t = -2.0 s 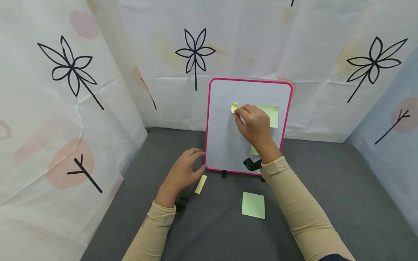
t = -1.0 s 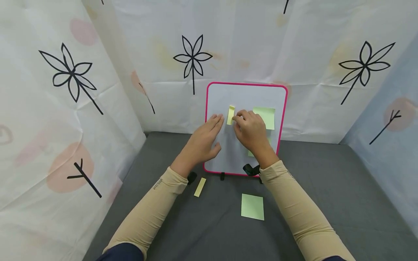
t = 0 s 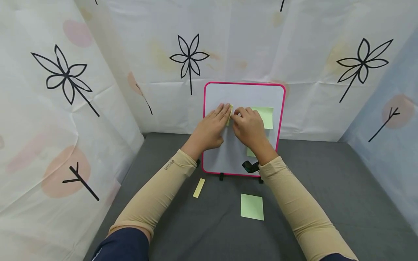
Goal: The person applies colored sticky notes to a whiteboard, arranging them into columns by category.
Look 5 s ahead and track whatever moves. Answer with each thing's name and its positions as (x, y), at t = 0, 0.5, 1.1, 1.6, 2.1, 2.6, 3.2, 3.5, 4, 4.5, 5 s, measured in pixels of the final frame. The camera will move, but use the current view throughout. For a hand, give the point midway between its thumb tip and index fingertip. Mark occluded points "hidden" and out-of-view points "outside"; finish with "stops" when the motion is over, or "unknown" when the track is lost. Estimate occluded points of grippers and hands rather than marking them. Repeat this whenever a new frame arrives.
left hand: (224, 121) (227, 124) (227, 125) (226, 128) (222, 145) (209, 158) (200, 172) (199, 173) (197, 176) (197, 181) (196, 186)
right hand: (233, 118) (233, 111) (232, 110) (235, 113) (230, 133) (218, 156) (207, 167) (206, 170) (207, 172) (205, 178) (202, 183)

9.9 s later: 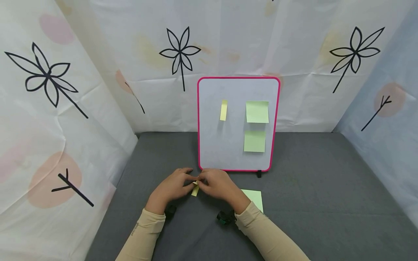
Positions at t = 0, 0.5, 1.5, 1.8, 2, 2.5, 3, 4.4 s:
narrow yellow sticky note: (196, 188) (195, 187) (197, 185) (199, 183) (199, 183) (199, 181) (200, 179) (203, 176)
left hand: (195, 184) (195, 184) (195, 185) (197, 192) stops
right hand: (196, 184) (194, 187) (201, 180) (202, 180) (202, 179) (203, 177) (204, 176) (209, 170)

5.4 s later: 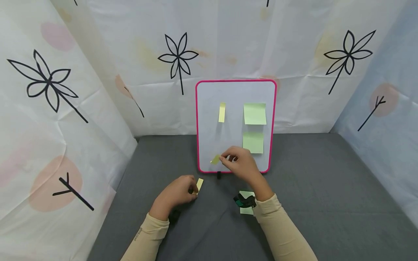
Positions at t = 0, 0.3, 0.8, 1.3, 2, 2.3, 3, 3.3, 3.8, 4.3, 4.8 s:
narrow yellow sticky note: (216, 160) (217, 156) (224, 140) (226, 132) (226, 136) (225, 137) (225, 141) stops
left hand: (195, 196) (195, 196) (195, 196) (195, 196) (197, 193) (201, 185) (215, 155) (219, 147) (222, 147) stops
right hand: (219, 160) (222, 156) (229, 140) (231, 133) (229, 138) (229, 142) (226, 152) (225, 153) (226, 153) (229, 151) (228, 141)

